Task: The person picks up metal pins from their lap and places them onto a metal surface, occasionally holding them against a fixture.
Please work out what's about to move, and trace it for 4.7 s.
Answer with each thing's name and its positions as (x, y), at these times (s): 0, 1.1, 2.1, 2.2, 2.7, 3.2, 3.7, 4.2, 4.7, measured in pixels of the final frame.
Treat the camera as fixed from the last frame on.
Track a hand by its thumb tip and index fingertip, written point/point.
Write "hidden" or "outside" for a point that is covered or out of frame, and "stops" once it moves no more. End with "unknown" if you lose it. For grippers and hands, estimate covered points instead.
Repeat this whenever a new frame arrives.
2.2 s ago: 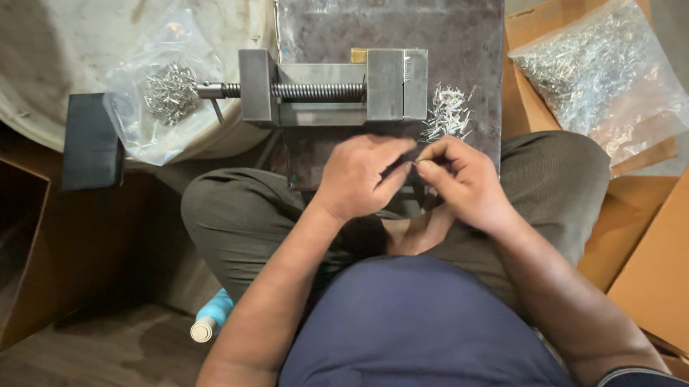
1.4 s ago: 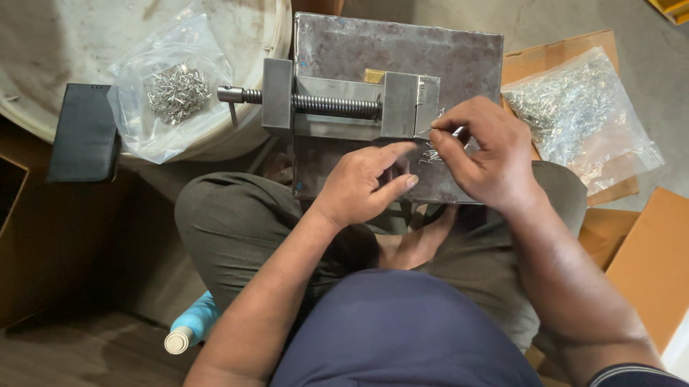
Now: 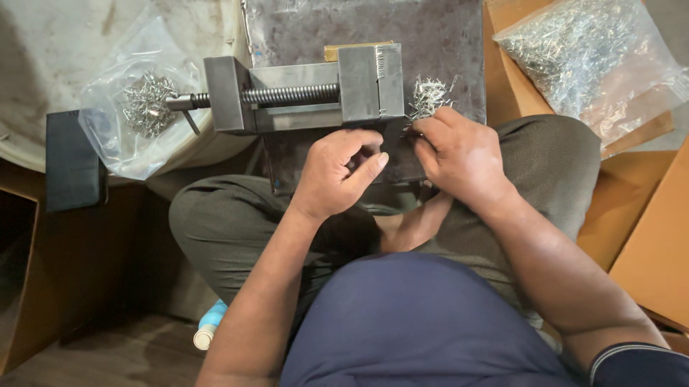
small metal pin: (407, 129) (391, 152) (381, 109) (381, 108) (380, 108) (380, 108) hidden hidden hidden
small metal pin: hidden (388, 153) (383, 152) (382, 152) (382, 152) (386, 152) (381, 115) stops
left hand: (384, 159)/(380, 144) (387, 160)/(381, 156) (377, 159)/(375, 158) (377, 157)/(376, 158) (374, 157)/(376, 160) (379, 166)/(383, 148) (384, 174)/(385, 130) (381, 168)/(383, 137) (382, 168)/(382, 141)
right hand: (416, 141)/(415, 129) (405, 149)/(401, 147) (389, 108)/(391, 100) (390, 108)/(392, 99) (406, 122)/(403, 111) (398, 151)/(400, 143) (395, 115)/(396, 107) (395, 126)/(395, 116) (395, 122)/(395, 114)

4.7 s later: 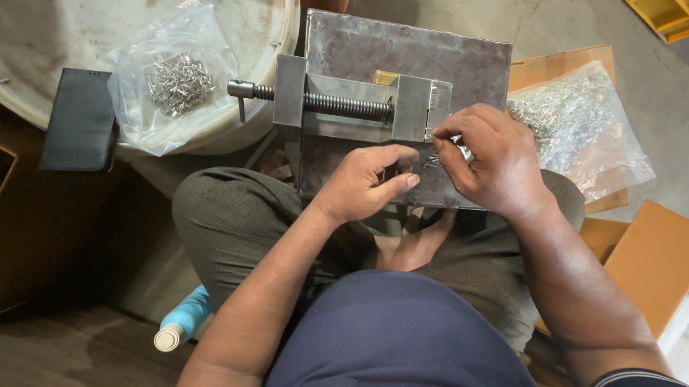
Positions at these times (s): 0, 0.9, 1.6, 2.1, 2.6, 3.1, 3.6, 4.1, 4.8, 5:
small metal pin: hidden hidden hidden hidden (423, 176) (414, 181) (425, 183) (426, 179) (442, 140) (430, 131)
left hand: (415, 182)/(416, 157) (413, 183)/(412, 167) (417, 185)/(408, 173) (416, 184)/(409, 171) (412, 181)/(406, 170) (411, 185)/(405, 174) (418, 190)/(423, 167) (424, 200)/(419, 188) (419, 190)/(419, 157) (416, 187)/(418, 151)
right hand: (439, 142)/(443, 135) (476, 148)/(478, 138) (428, 178)/(435, 162) (421, 178)/(429, 171) (433, 186)/(433, 175) (417, 193)/(418, 178) (432, 178)/(426, 178) (428, 173)/(424, 172) (449, 147)/(456, 140) (440, 134)/(446, 128)

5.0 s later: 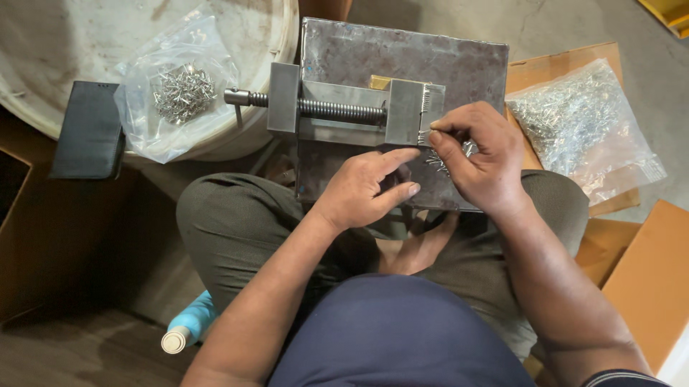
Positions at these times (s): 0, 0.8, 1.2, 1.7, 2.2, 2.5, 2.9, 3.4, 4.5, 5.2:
small metal pin: hidden hidden hidden hidden (459, 167) (440, 175) (423, 184) (434, 161) (422, 133) (422, 134)
left hand: (414, 189)/(415, 153) (407, 185)/(408, 161) (408, 182)/(406, 163) (409, 181)/(406, 164) (411, 185)/(409, 166) (414, 188)/(416, 163) (421, 191)/(418, 185) (413, 192)/(413, 164) (411, 188)/(413, 154) (411, 187)/(413, 156)
right hand: (436, 135)/(441, 129) (490, 140)/(491, 131) (467, 164)/(469, 157) (464, 169)/(466, 160) (463, 169)/(466, 163) (450, 179)/(450, 175) (433, 182)/(428, 179) (443, 164)/(448, 157) (432, 137)/(435, 130) (433, 137)/(436, 131)

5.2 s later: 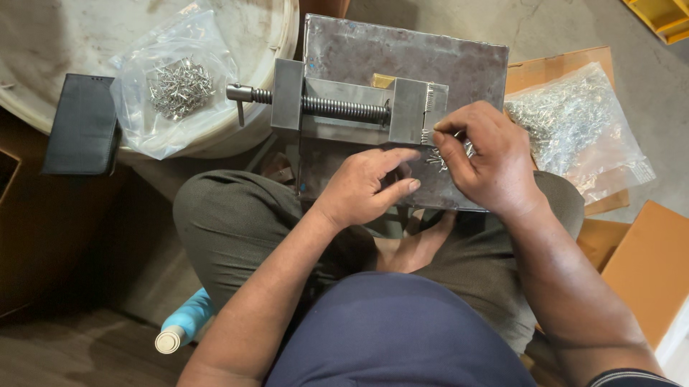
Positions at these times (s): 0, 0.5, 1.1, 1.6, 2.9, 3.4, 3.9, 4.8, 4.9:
small metal pin: hidden hidden hidden (455, 162) (441, 132) (429, 126) hidden hidden hidden
left hand: (416, 184)/(418, 153) (416, 185)/(417, 154) (416, 177)/(415, 153) (415, 177)/(415, 156) (421, 193)/(418, 169) (418, 187)/(416, 169) (415, 189)/(414, 173) stops
right hand: (439, 134)/(444, 128) (437, 135)/(439, 127) (461, 169)/(462, 162) (455, 162)/(462, 159) (451, 140)/(457, 133) (439, 129)/(443, 125) (484, 125)/(485, 116) (482, 124)/(486, 114) (478, 123)/(482, 117)

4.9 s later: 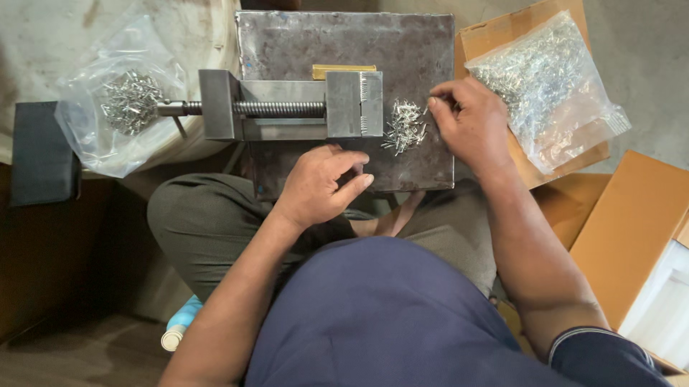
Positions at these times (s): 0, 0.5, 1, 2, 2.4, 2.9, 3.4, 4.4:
small metal pin: hidden (369, 162) (373, 172) (368, 117) hidden hidden hidden hidden
left hand: (369, 180)/(365, 161) (373, 184)/(368, 174) (369, 182)/(365, 179) (370, 178)/(367, 162) stops
right hand: (434, 102)/(437, 94) (378, 164)/(380, 159) (382, 177)/(382, 170) (376, 117)/(378, 111) (407, 111)/(405, 103) (432, 141)/(433, 134) (402, 147)/(410, 137) (416, 151)/(422, 145)

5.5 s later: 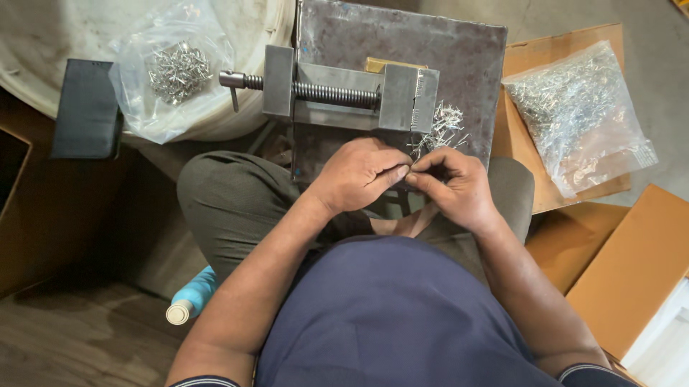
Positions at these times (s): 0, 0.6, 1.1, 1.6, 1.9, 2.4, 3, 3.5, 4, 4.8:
small metal pin: (410, 168) (404, 162) (421, 130) (411, 127) (412, 125) (414, 121) (416, 119) hidden hidden hidden
left hand: (405, 172)/(405, 167) (400, 166)/(399, 163) (401, 168)/(404, 139) (399, 168)/(406, 138) (400, 168)/(407, 138) (400, 169)/(406, 140) (401, 170)/(407, 140) (401, 165)/(405, 137) (400, 165)/(401, 144) (401, 169)/(403, 149)
right hand: (405, 172)/(411, 164) (402, 164)/(406, 155) (432, 132)/(436, 128) (420, 131)/(425, 125) (419, 130)/(425, 121) (423, 126)/(426, 121) (424, 123)/(428, 117) (419, 122)/(423, 115) (421, 177)/(422, 165) (416, 200)/(412, 191)

